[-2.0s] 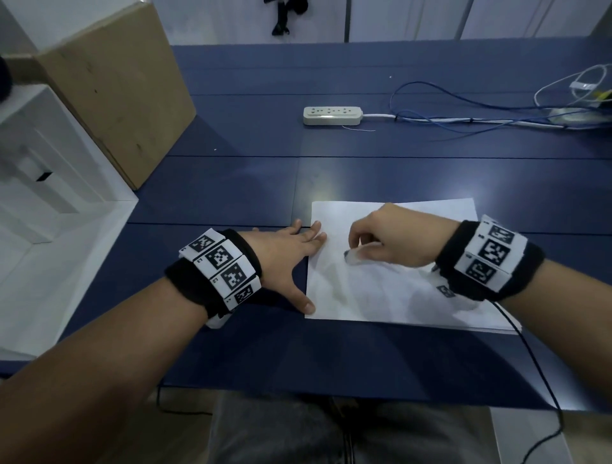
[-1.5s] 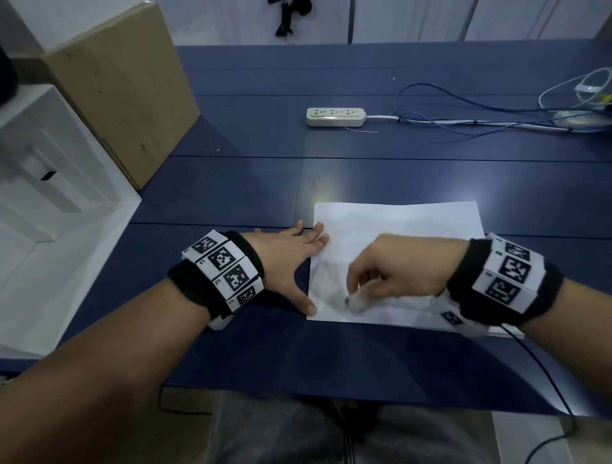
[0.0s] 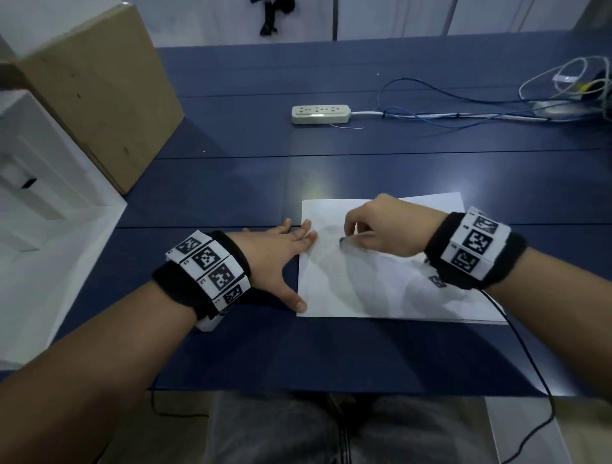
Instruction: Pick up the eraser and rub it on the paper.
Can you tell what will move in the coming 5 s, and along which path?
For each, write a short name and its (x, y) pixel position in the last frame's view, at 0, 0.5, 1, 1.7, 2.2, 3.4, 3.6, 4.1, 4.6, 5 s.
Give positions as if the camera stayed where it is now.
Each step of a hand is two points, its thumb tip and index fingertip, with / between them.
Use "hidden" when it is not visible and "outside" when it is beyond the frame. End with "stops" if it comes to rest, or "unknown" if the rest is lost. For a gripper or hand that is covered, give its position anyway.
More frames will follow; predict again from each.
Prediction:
small white eraser with dark tip: (347, 243) (349, 284) (349, 275) (349, 280) (352, 289) (355, 308) (357, 263) (358, 307) (359, 281) (359, 271)
left hand: (302, 312)/(312, 233) (303, 313)/(312, 233) (304, 313)/(324, 237) (322, 299)/(327, 242) (322, 300)/(327, 242) (321, 302)/(333, 243) (321, 300)/(333, 243) (324, 308)/(331, 246) stops
right hand: (346, 241)/(348, 239) (349, 278)/(349, 275) (349, 275)/(349, 271) (352, 274)/(350, 273) (353, 284)/(351, 284) (356, 302)/(352, 301) (358, 260)/(361, 261) (360, 305)/(360, 302) (362, 276)/(360, 275) (360, 269)/(361, 268)

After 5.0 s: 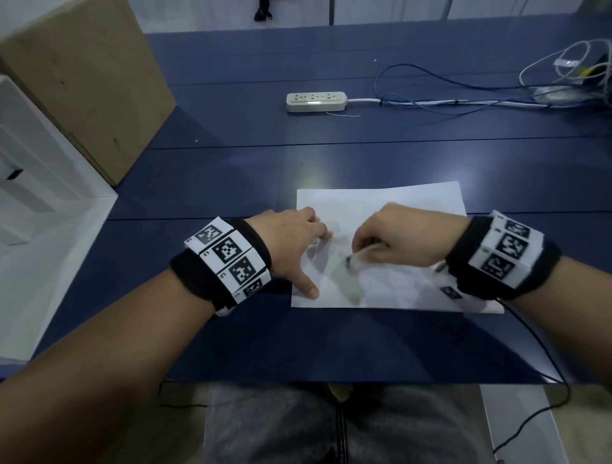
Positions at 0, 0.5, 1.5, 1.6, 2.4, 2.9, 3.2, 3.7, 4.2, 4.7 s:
small white eraser with dark tip: (354, 261) (354, 245) (352, 263) (354, 237) (357, 239) (357, 270) (358, 240) (359, 277) (363, 293) (359, 258)
right hand: (355, 259)/(356, 258) (355, 244)/(359, 245) (355, 259)/(353, 259) (355, 235)/(357, 235) (359, 236)/(360, 236) (360, 268)/(357, 267) (363, 236)/(362, 236) (363, 271)/(359, 271) (365, 289)/(362, 288) (366, 255)/(360, 257)

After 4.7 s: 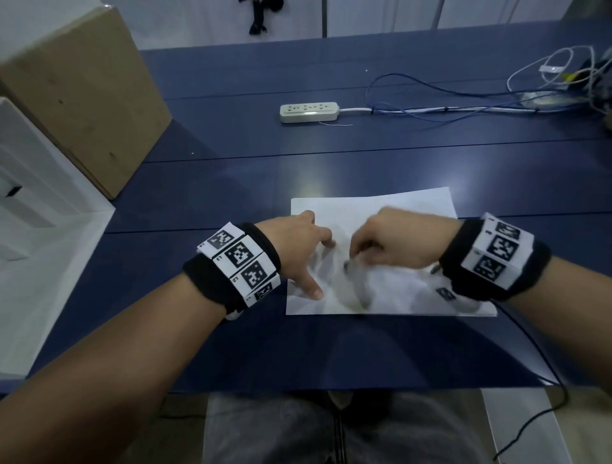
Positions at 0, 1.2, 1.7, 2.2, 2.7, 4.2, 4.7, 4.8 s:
small white eraser with dark tip: (352, 265) (355, 256) (362, 252) (363, 302) (356, 276) (366, 297) (368, 257) (371, 250)
right hand: (358, 261)/(353, 263) (359, 254)/(359, 255) (362, 252)/(366, 250) (366, 294)/(363, 292) (360, 270)/(357, 271) (367, 292)/(362, 294) (365, 258)/(374, 260) (368, 246)/(378, 251)

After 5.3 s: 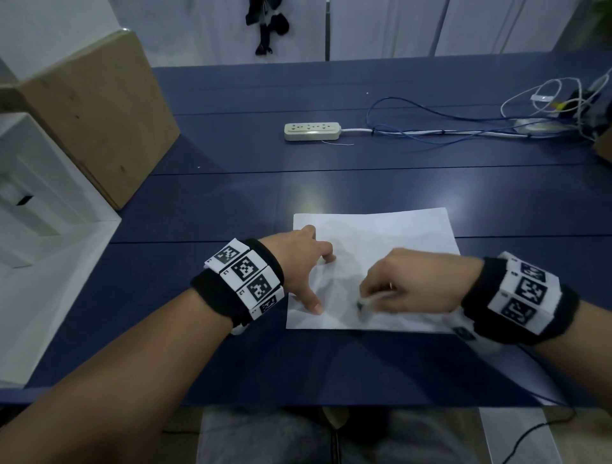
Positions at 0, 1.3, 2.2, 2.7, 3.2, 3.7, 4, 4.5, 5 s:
small white eraser with dark tip: (365, 305) (360, 293) (393, 230) (377, 251) (374, 225) (379, 252) (382, 224) (378, 260) (380, 237)
left hand: (320, 312)/(330, 259) (320, 313)/(329, 260) (349, 274)/(340, 231) (347, 274)/(340, 231) stops
right hand: (371, 301)/(368, 303) (360, 293)/(361, 293) (390, 232)/(400, 230) (378, 246)/(380, 246) (373, 221)/(380, 222) (381, 245)/(387, 246) (378, 223)/(389, 224) (383, 257)/(386, 258) (381, 236)/(390, 236)

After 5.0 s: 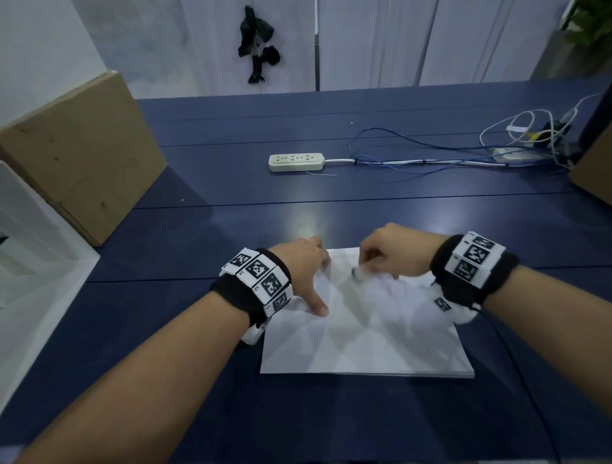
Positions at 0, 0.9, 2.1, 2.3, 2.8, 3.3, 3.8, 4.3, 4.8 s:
small white eraser with dark tip: (359, 273) (364, 263) (367, 281) (363, 266) (369, 258) (372, 286) (375, 300) (369, 257) (375, 252)
left hand: (323, 314)/(320, 268) (324, 315)/(319, 265) (324, 314)/(331, 259) (324, 315)/(332, 261) (339, 312)/(330, 262) stops
right hand: (360, 272)/(369, 271) (363, 263)/(374, 264) (369, 278)/(375, 278) (363, 266)/(373, 265) (368, 256)/(380, 257) (376, 280)/(382, 281) (378, 295)/(381, 294) (372, 257)/(379, 257) (374, 250)/(384, 250)

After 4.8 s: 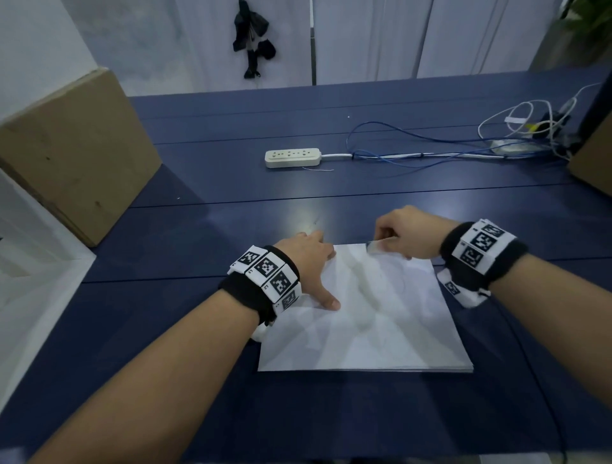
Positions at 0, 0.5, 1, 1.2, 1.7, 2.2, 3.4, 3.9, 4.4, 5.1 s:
small white eraser with dark tip: (373, 248) (375, 279) (375, 288) (375, 250) (374, 301) (376, 271) (377, 266) (380, 251) (380, 282) (382, 260)
right hand: (372, 246)/(382, 246) (376, 276)/(386, 275) (376, 285)/(384, 282) (374, 250)/(385, 249) (379, 297)/(382, 297) (377, 272)/(384, 270) (381, 265)/(386, 265) (377, 251)/(388, 251) (383, 277)/(387, 278) (380, 262)/(391, 261)

